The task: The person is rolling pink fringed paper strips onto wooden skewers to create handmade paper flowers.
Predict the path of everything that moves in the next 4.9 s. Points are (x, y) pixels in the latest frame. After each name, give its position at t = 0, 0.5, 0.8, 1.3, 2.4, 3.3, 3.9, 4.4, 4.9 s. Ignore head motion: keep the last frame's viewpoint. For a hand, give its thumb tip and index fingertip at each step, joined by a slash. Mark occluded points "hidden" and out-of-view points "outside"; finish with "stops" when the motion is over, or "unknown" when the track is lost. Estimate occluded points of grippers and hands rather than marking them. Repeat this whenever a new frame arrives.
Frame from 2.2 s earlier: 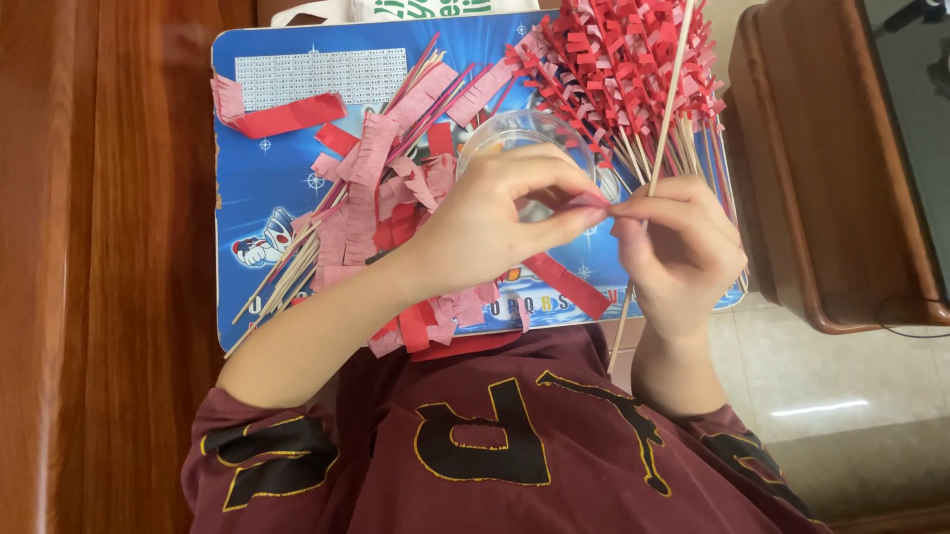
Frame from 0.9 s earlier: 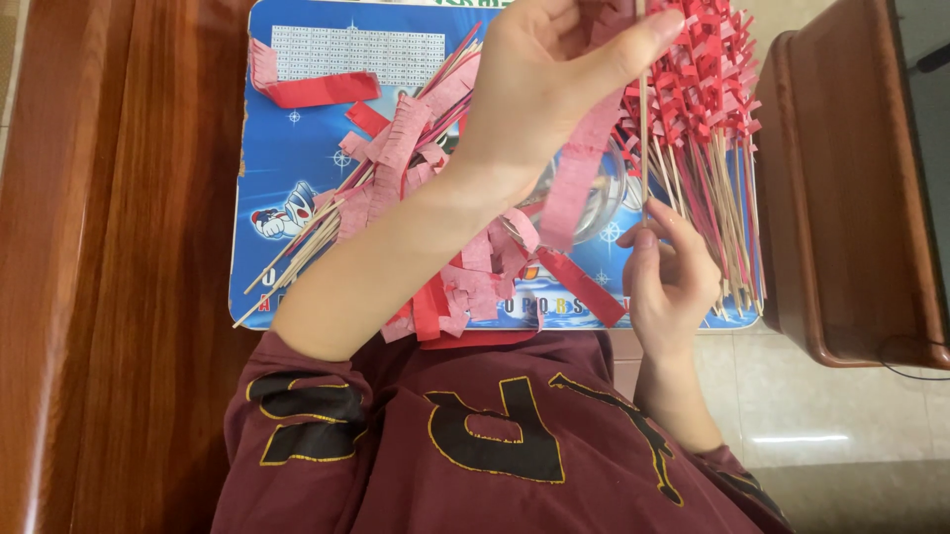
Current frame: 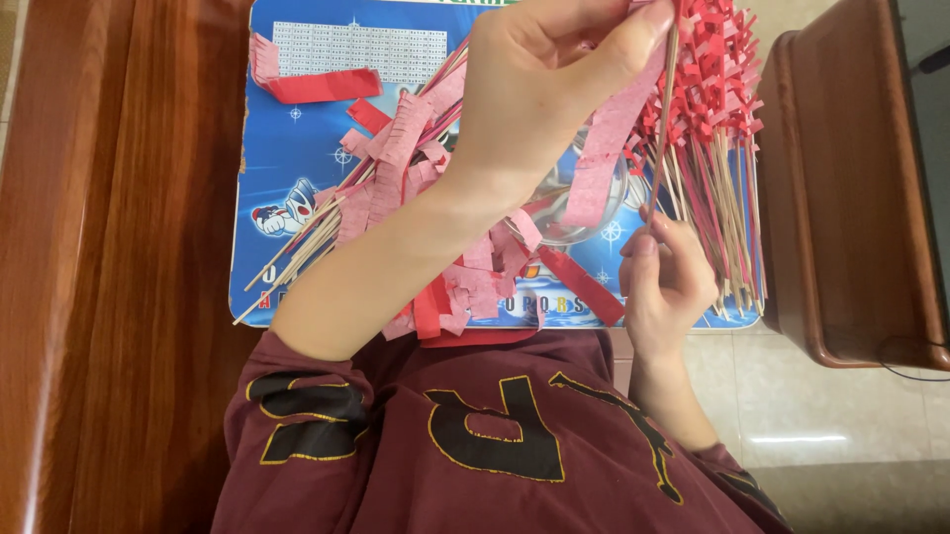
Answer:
wooden skewer with a pink-dyed side: (668, 82) (669, 83) (673, 85) (653, 86) (627, 91) (622, 104) (623, 112) (622, 113) (635, 111)
pink and red fringed paper strip: (613, 116) (622, 117) (620, 129) (612, 115) (593, 105) (603, 104) (639, 90) (649, 110) (593, 135)
left hand: (653, 20)/(664, 19) (651, 16)/(661, 21) (658, 20)/(669, 29) (652, 21)/(656, 2) (621, 30)/(623, 7) (631, 38)/(603, 27) (628, 60)/(635, 38) (623, 55)/(625, 27) (632, 73)/(642, 54)
right hand: (643, 238)/(647, 213) (646, 238)/(656, 210) (644, 234)/(654, 207) (648, 233)/(645, 213) (622, 235)/(635, 230) (621, 236)/(629, 226) (606, 242)/(629, 236) (619, 241)/(611, 227) (631, 232)/(633, 222)

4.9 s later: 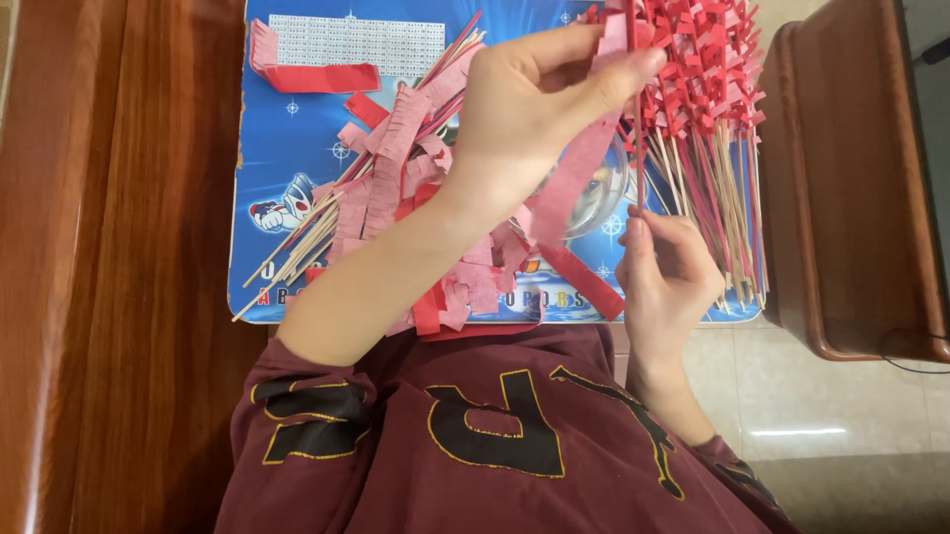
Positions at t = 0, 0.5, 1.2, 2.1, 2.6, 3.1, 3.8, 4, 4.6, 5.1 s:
wooden skewer with a pink-dyed side: (637, 101) (639, 102) (643, 107) (640, 116) (650, 117) (641, 118) (646, 125) (642, 125) (635, 128) (611, 129)
pink and red fringed paper strip: (594, 126) (613, 102) (619, 100) (624, 94) (641, 93) (633, 82) (637, 84) (632, 87) (622, 82) (590, 79)
left hand: (634, 61)/(644, 42) (629, 68)/(637, 25) (644, 103)/(633, 12) (636, 110)/(616, 9) (646, 135)/(635, 44) (635, 132)/(624, 38) (643, 148)/(630, 61) (637, 139)/(620, 52) (650, 157)/(633, 85) (617, 163)/(604, 96)
right hand: (632, 225)/(635, 215) (640, 223)/(633, 211) (640, 219)/(643, 211) (636, 220)/(644, 208) (638, 216)/(649, 213) (643, 212)/(638, 205) (638, 215)/(650, 201) (643, 213)/(640, 202) (637, 211)/(657, 204) (628, 197)/(646, 187)

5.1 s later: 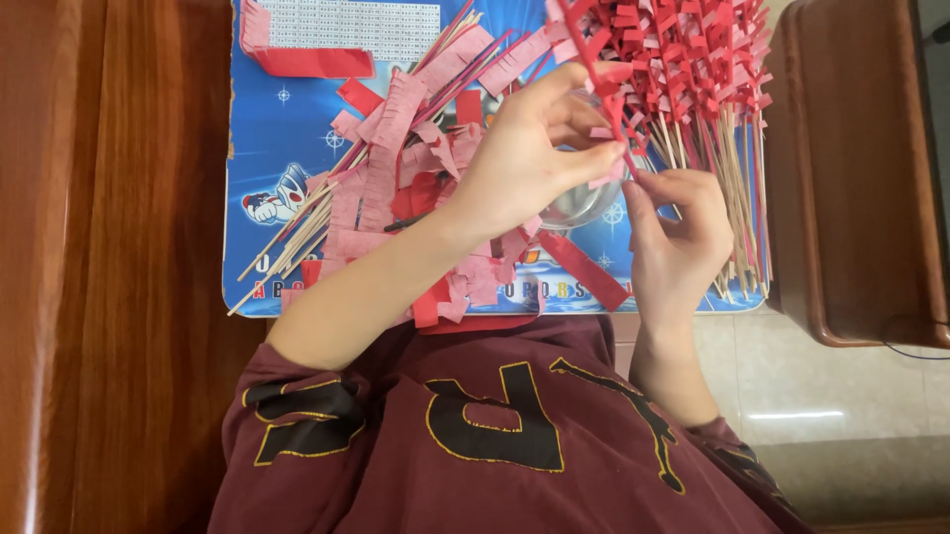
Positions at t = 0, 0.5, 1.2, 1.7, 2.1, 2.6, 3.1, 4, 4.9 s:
wooden skewer with a pink-dyed side: (612, 119) (478, 42) (503, 41) (548, 88) (550, 89) (596, 94) (583, 111) (597, 108) (606, 117)
pink and red fringed paper strip: (591, 67) (449, 24) (464, 11) (493, 41) (499, 39) (571, 47) (563, 53) (578, 39) (583, 45)
left hand: (618, 154)/(605, 84) (480, 41)/(458, 31) (504, 45)/outside (556, 101)/(526, 50) (547, 91)/(511, 19) (555, 92)/(534, 12) (585, 129)/(563, 34) (598, 128)/(605, 115) (603, 131)/(611, 116)
right hand: (629, 188)/(647, 178) (575, 169)/(566, 136) (605, 180)/(584, 147) (601, 188)/(579, 140) (609, 172)/(611, 140) (615, 161)/(619, 144) (598, 184)/(599, 168) (611, 181)/(621, 155) (614, 179)/(627, 155)

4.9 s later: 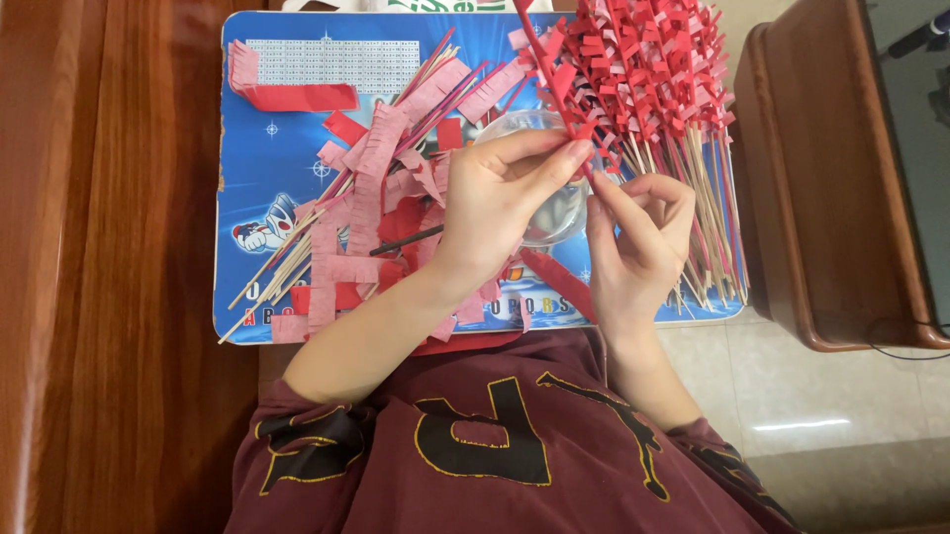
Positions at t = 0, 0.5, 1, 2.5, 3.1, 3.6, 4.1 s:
wooden skewer with a pink-dyed side: (576, 141) (577, 144) (568, 152) (593, 150) (588, 161) (590, 166) (645, 145)
pink and red fringed paper strip: (549, 77) (554, 79) (547, 81) (630, 88) (629, 94) (631, 101) (722, 63)
left hand: (573, 155)/(580, 140) (575, 153)/(586, 138) (563, 155)/(577, 138) (573, 183)/(576, 156) (571, 181)/(536, 143) (569, 187)/(541, 145) (583, 196)/(558, 153)
right hand: (590, 198)/(598, 175) (584, 200)/(596, 176) (614, 219)/(661, 191) (632, 232)/(631, 185) (669, 197)/(637, 180) (654, 181)/(631, 168) (618, 185)/(629, 162)

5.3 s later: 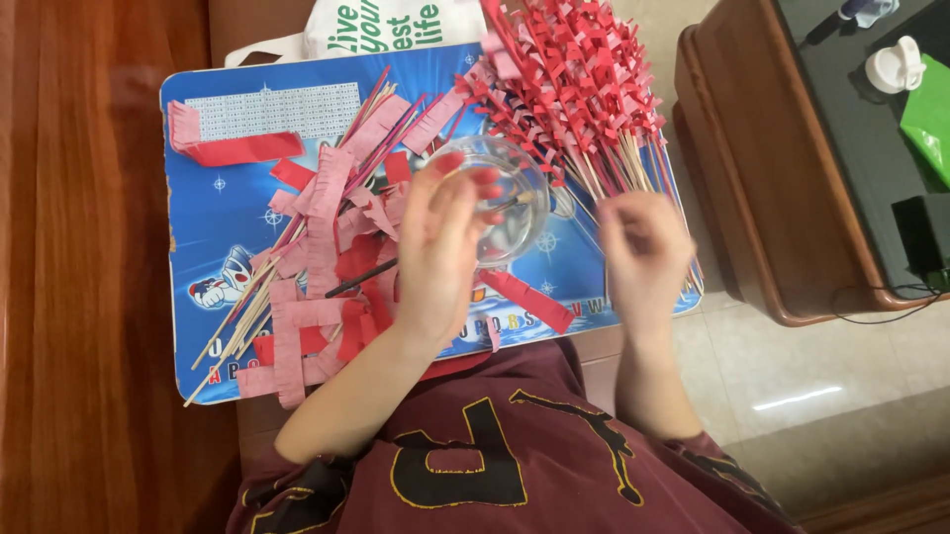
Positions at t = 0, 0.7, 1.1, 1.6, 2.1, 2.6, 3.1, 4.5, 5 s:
pink and red fringed paper strip: (230, 150) (230, 150) (230, 150) (230, 150) (230, 150) (229, 147) (240, 151) (242, 173) (242, 173)
left hand: (464, 188)/(463, 158) (298, 176)/(285, 152) (261, 174)/(247, 147) (305, 183)/(293, 162) (324, 198)/(310, 180) (307, 166)/(289, 142) (297, 161)/(283, 127) (305, 216)/(307, 199) (297, 231)/(291, 225)
right hand: (601, 209)/(607, 206) (617, 203)/(626, 201) (607, 219)/(615, 209) (617, 206)/(623, 202) (620, 206)/(625, 198) (623, 204)/(626, 194) (622, 203)/(623, 194) (613, 211)/(613, 202) (615, 210)/(616, 201)

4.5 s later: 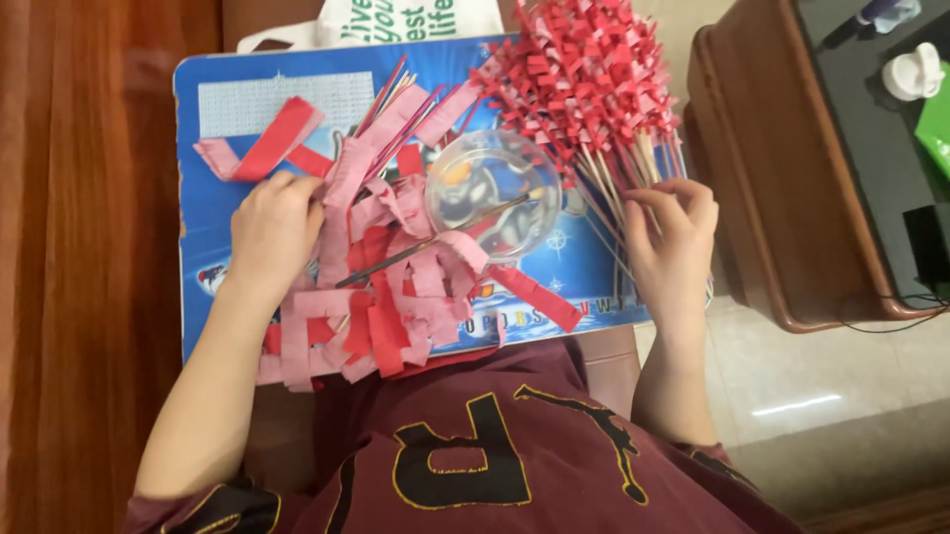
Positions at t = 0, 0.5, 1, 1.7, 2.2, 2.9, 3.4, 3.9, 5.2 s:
pink and red fringed paper strip: (260, 159) (260, 159) (260, 159) (260, 159) (260, 159) (284, 126) (284, 117) (262, 117) (396, 162)
wooden skewer with a pink-dyed side: hidden hidden (309, 160) (535, 222) (749, 281) (648, 185) (687, 197) (681, 203) (580, 179)
left hand: (318, 202)/(321, 184) (309, 217)/(304, 210) (286, 202)/(283, 183) (349, 211)/(346, 200) (364, 224)/(347, 181) (308, 137)/(297, 122) (270, 122)/(271, 84) (219, 80)/(220, 90) (393, 169)/(371, 104)
right hand: (631, 208)/(632, 198) (633, 207)/(634, 198) (630, 209)/(631, 199) (591, 226)/(577, 211) (902, 279)/(849, 252) (632, 195)/(635, 175) (566, 176)/(570, 171) (572, 168)/(581, 167) (580, 181)/(571, 177)

